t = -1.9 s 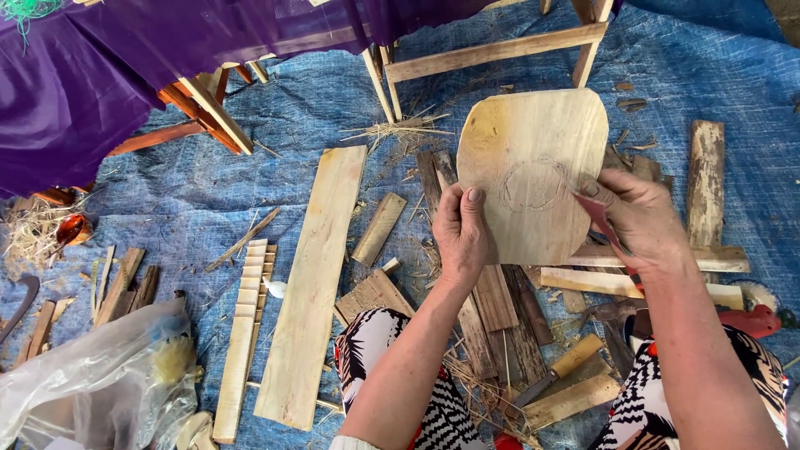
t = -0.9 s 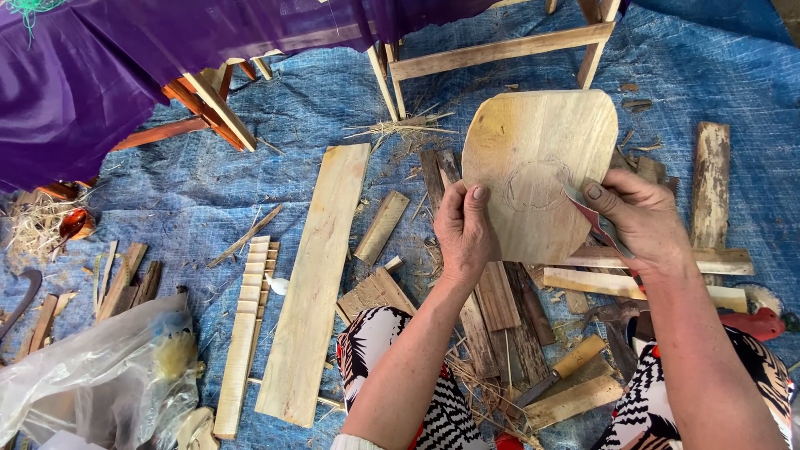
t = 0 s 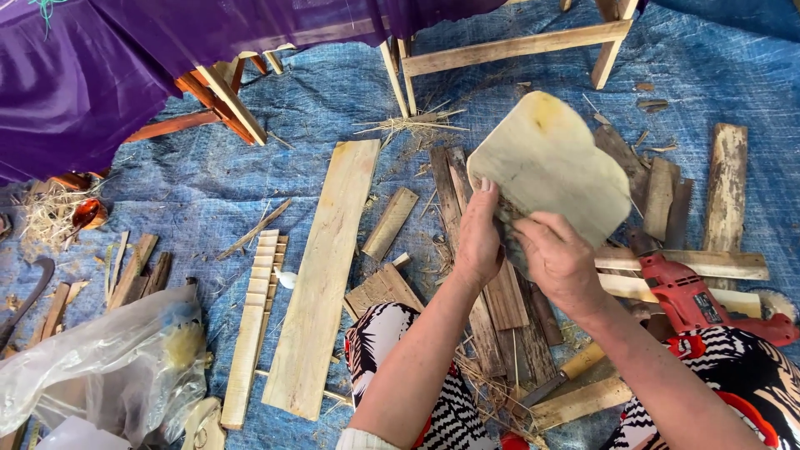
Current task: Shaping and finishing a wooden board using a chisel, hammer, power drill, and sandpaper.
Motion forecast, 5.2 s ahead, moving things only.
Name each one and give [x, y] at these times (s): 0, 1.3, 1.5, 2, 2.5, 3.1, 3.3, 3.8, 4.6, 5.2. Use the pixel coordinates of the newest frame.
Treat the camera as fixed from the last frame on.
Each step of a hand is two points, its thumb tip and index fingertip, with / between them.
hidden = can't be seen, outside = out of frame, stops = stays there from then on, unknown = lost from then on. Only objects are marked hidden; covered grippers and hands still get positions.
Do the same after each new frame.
rounded pale wooden board: [550, 172] [536, 237] [523, 203] [498, 190] [511, 212] [527, 224] [493, 203] [540, 241] [529, 233] [484, 204]
piece of sandpaper: [522, 220] [571, 179] [504, 219] [534, 200] [542, 187] [492, 230] [473, 267] [595, 181] [580, 184] [527, 217]
left hand: [500, 158]/[491, 164] [495, 199]/[510, 220] [458, 181]/[482, 198] [433, 178]/[454, 175] [449, 182]/[474, 199] [472, 181]/[488, 194] [423, 158]/[439, 172] [491, 187]/[515, 218] [471, 180]/[503, 209] [411, 157]/[444, 186]
right hand: [514, 231]/[514, 221] [565, 205]/[555, 190] [512, 244]/[501, 236] [543, 222]/[530, 210] [547, 211]/[534, 196] [489, 257]/[483, 256] [489, 287]/[473, 283] [593, 201]/[583, 188] [574, 205]/[570, 190] [537, 243]/[522, 234]

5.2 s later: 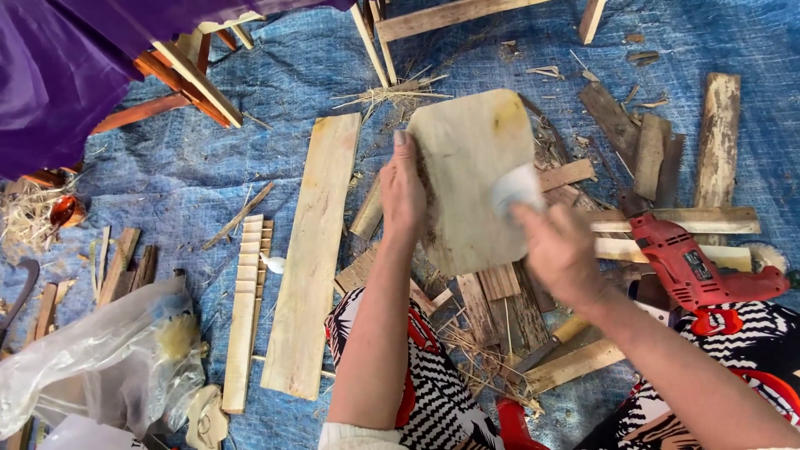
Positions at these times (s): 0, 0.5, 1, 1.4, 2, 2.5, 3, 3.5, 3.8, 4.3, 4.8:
rounded pale wooden board: [472, 181] [533, 225] [462, 174] [477, 232] [497, 246] [450, 216] [527, 234] [461, 167] [509, 165] [520, 173] [537, 208]
piece of sandpaper: [518, 193] [519, 186] [621, 136] [448, 232] [493, 193] [489, 228] [525, 196] [565, 162] [590, 146] [510, 186] [543, 160]
left hand: [392, 135]/[430, 164] [485, 161]/[510, 184] [386, 140]/[419, 125] [413, 160]/[459, 144] [440, 164]/[459, 152] [438, 144]/[455, 135] [476, 159]/[509, 172] [373, 150]/[408, 153] [466, 156]/[466, 151] [479, 142]/[495, 148] [489, 178]/[513, 180]
right hand: [529, 218]/[513, 210] [511, 216]/[505, 209] [610, 154]/[616, 130] [452, 249]/[442, 242] [502, 214]/[485, 204] [491, 252]/[476, 247] [536, 187]/[516, 185] [586, 195]/[574, 175] [593, 177]/[595, 160] [527, 204]/[518, 187] [546, 180]/[540, 158]

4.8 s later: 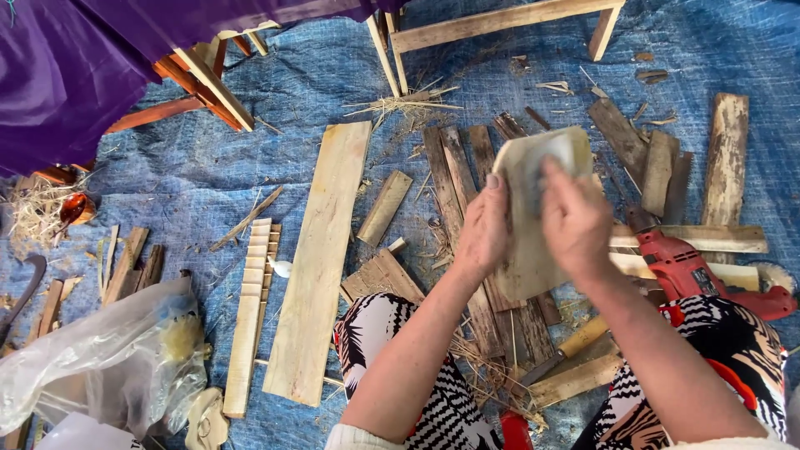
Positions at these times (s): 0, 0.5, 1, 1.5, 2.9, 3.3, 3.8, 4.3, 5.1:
rounded pale wooden board: [540, 212] [542, 220] [513, 197] [485, 151] [495, 113] [520, 86] [530, 75] [533, 77] [550, 82]
piece of sandpaper: [548, 165] [583, 141] [565, 161] [589, 151] [546, 144] [522, 128] [530, 109] [591, 105] [532, 130]
left hand: [494, 180]/[516, 185] [494, 175]/[520, 183] [460, 149]/[480, 159] [400, 124]/[416, 127] [451, 92]/[463, 98] [484, 105]/[483, 110] [490, 99]/[488, 100] [491, 105]/[497, 106] [498, 92]/[496, 96]
right hand: [549, 185]/[544, 163] [580, 155]/[576, 138] [566, 176]/[560, 157] [585, 170]/[582, 151] [543, 139]/[551, 132] [504, 145]/[503, 128] [529, 130]/[525, 115] [588, 115]/[590, 95] [538, 147]/[529, 131]

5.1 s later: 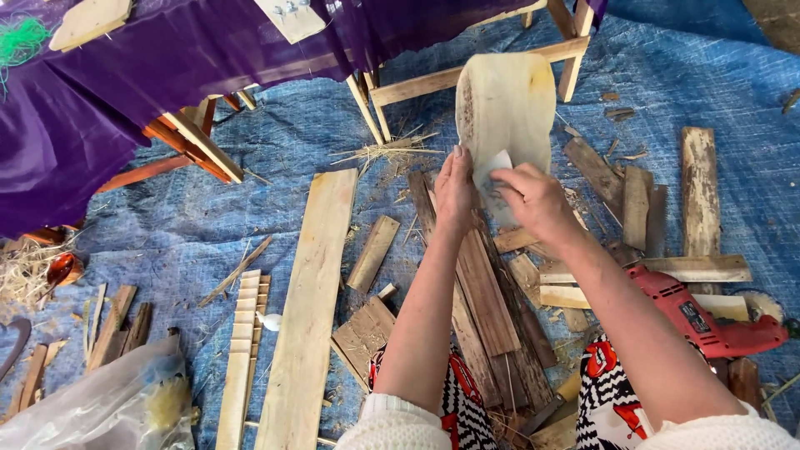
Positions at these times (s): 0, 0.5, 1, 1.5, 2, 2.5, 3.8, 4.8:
rounded pale wooden board: [506, 131] [514, 136] [539, 150] [549, 166] [523, 148] [512, 142] [476, 150] [496, 198]
piece of sandpaper: [494, 175] [497, 168] [535, 144] [580, 132] [560, 144] [557, 153] [570, 200] [510, 145]
left hand: [458, 144]/[461, 146] [464, 147]/[469, 152] [492, 157]/[499, 163] [506, 159]/[510, 168] [474, 151]/[480, 156] [464, 148]/[469, 154] [425, 154]/[436, 158] [450, 185]/[464, 193]
right hand: [502, 190]/[491, 176] [500, 173]/[489, 167] [535, 156]/[527, 147] [578, 140]/[570, 130] [562, 151]/[555, 141] [558, 158]/[553, 149] [575, 199]/[584, 170] [505, 159]/[498, 144]

